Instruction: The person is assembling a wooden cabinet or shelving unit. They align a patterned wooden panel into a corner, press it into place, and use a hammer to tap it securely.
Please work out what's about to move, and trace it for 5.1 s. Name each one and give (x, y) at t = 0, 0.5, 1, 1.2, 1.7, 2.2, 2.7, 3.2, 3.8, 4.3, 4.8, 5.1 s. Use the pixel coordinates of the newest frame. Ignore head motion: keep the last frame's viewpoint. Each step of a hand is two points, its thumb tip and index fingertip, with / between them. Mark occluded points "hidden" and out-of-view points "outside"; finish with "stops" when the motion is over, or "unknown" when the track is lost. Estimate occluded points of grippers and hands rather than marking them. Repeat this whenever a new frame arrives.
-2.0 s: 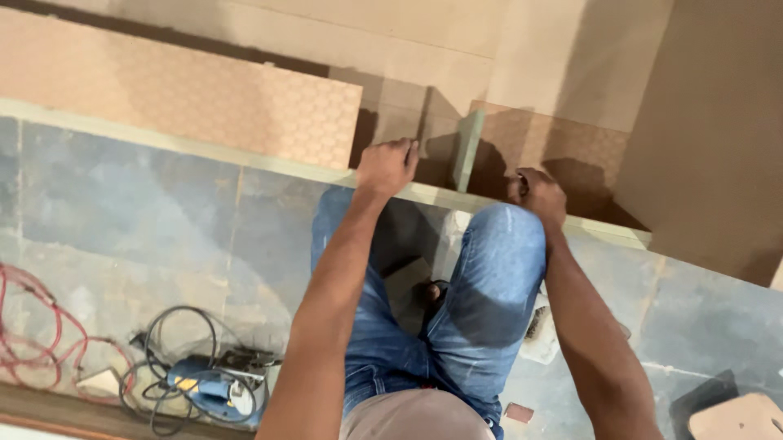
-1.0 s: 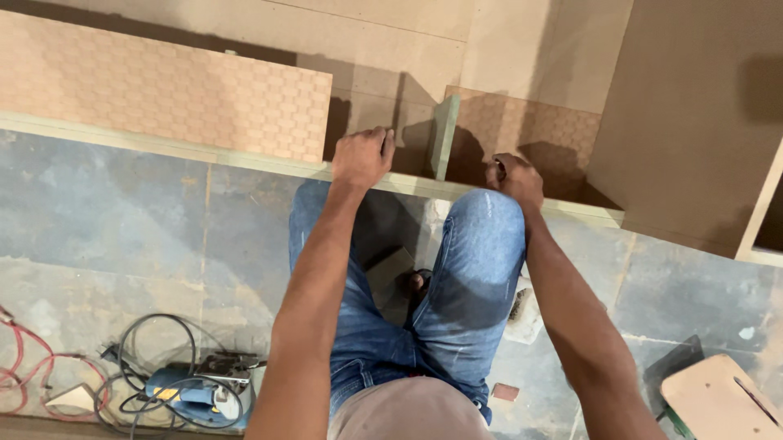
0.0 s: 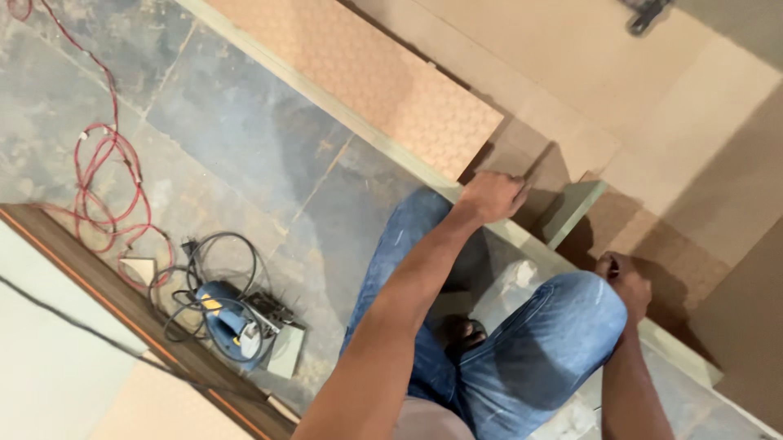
left hand: (526, 190)/(512, 193) (523, 192)/(508, 196) (526, 189)/(511, 194) (528, 186)/(512, 191) (532, 184)/(518, 187) (530, 182)/(513, 186) (529, 180)/(512, 185) (533, 179)/(523, 177) (530, 182)/(526, 173) (530, 182)/(524, 176) (529, 183)/(520, 179) (528, 181)/(516, 180)
right hand: (602, 259)/(605, 256) (599, 259)/(604, 255) (603, 259)/(607, 255) (604, 258)/(610, 253) (614, 257)/(621, 249) (612, 255)/(620, 249) (611, 254)/(619, 248) (615, 253)/(633, 240) (609, 212)/(636, 186) (549, 253)/(571, 243) (538, 254)/(574, 229) (544, 251)/(587, 235)

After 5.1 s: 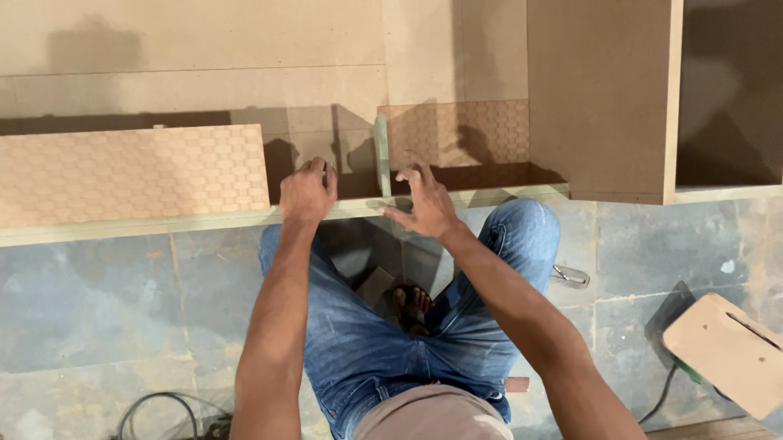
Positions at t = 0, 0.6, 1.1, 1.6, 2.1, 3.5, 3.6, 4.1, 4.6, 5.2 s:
ball-peen hammer with wooden handle: outside outside outside hidden hidden (245, 25) (249, 23) (360, 126) (444, 224) (464, 130)
left hand: (330, 165)/(323, 170) (332, 164)/(325, 172) (333, 164)/(325, 176) (330, 164)/(321, 177) (328, 164)/(321, 177) (321, 159)/(315, 164) (321, 159)/(314, 162) (341, 154)/(352, 149) (382, 212)/(389, 222) (380, 160)/(370, 169)
right hand: (381, 211)/(400, 174) (417, 171)/(422, 171) (418, 169)/(424, 169) (419, 169)/(464, 132) (419, 170)/(454, 129) (298, 79)/(307, 70) (299, 84)/(307, 77) (373, 182)/(384, 149) (424, 186)/(413, 159) (439, 150)/(446, 147)

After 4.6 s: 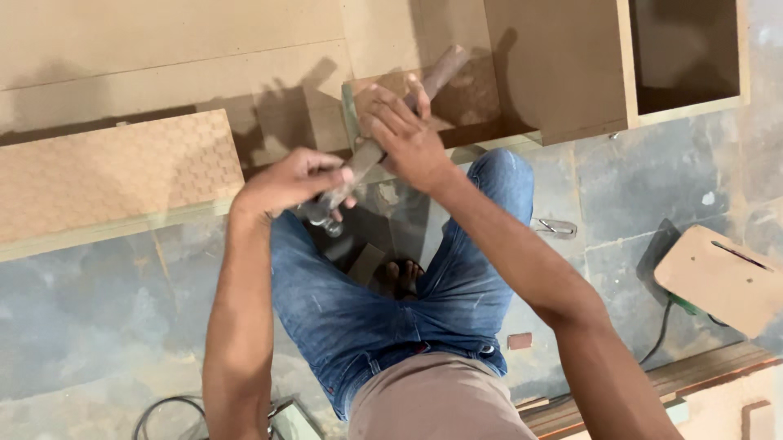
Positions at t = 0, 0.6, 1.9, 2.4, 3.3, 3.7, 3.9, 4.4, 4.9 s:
ball-peen hammer with wooden handle: (377, 145) (399, 64) (401, 90) (400, 97) (407, 108) (532, 115) (573, 237) (529, 291) (532, 251)
left hand: (337, 166)/(347, 177) (340, 127)/(332, 138) (332, 133)/(326, 144) (331, 133)/(325, 144) (332, 131)/(327, 144) (327, 142)/(318, 148) (317, 133)/(313, 141) (318, 137)/(319, 140) (313, 133)/(309, 133)
right hand: (380, 139)/(361, 110) (394, 107)/(401, 104) (395, 119)/(409, 88) (396, 120)/(407, 90) (396, 115)/(399, 111) (531, 170)/(542, 160) (556, 264)/(564, 264) (518, 291)/(518, 301) (533, 172)/(534, 161)

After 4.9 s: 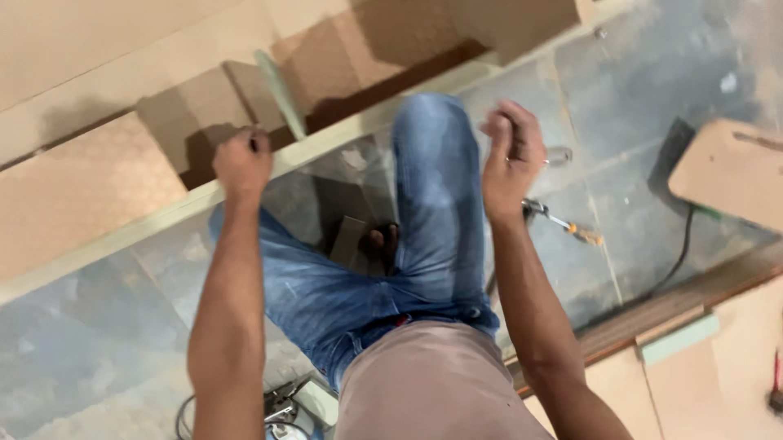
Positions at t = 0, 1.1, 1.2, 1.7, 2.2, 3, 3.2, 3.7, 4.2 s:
left hand: (260, 132)/(258, 131) (256, 119)/(258, 135) (256, 118)/(259, 137) (257, 116)/(260, 139) (257, 120)/(260, 137) stops
right hand: (498, 130)/(496, 117) (313, 91)/(328, 87) stops

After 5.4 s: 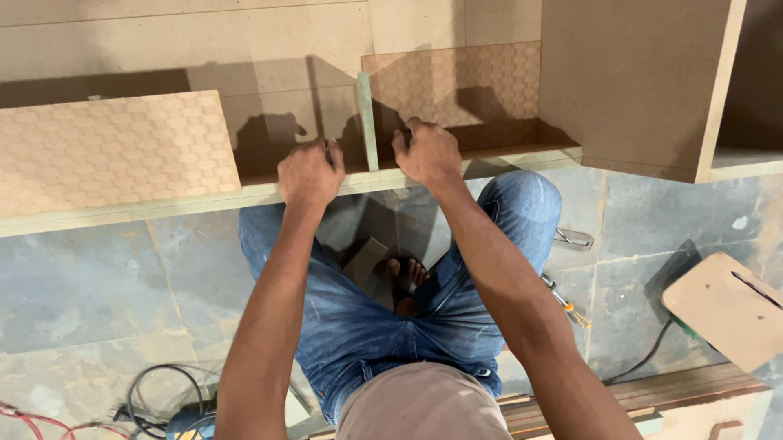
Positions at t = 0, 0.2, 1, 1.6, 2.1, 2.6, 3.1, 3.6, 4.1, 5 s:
right hand: (398, 135)/(411, 128) (398, 135)/(411, 128) (398, 135)/(411, 130) (398, 135)/(410, 130) (397, 135)/(410, 130) (397, 135)/(410, 129) (398, 135)/(411, 131) (397, 135)/(410, 130) (397, 135)/(409, 129) (388, 115)/(384, 86)

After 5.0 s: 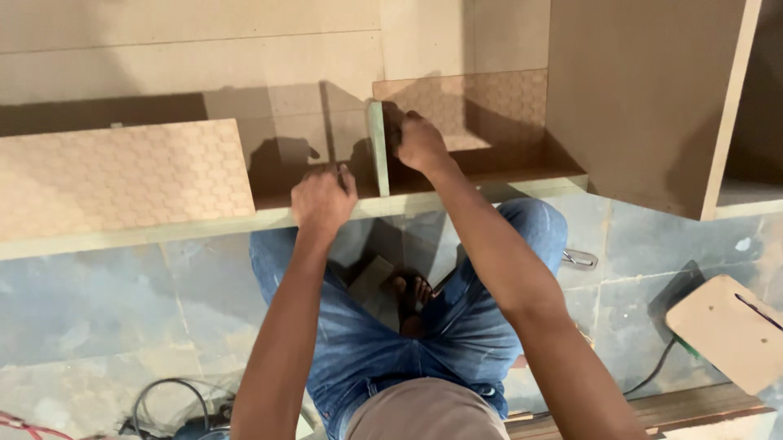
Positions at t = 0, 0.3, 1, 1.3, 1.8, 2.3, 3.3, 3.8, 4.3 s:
left hand: (345, 169)/(336, 178) (343, 170)/(335, 180) (340, 170)/(332, 182) (341, 170)/(333, 182) (340, 169)/(332, 181) (339, 167)/(333, 179) (377, 128)/(357, 87) (360, 103)/(352, 104) (338, 134)/(334, 130)
right hand: (395, 140)/(390, 111) (385, 131)/(376, 107) (427, 100)/(425, 77) (422, 116)/(444, 77) (417, 146)/(440, 88) (418, 142)/(427, 96) (408, 177)/(413, 170) (401, 170)/(408, 158) (410, 164)/(416, 157)

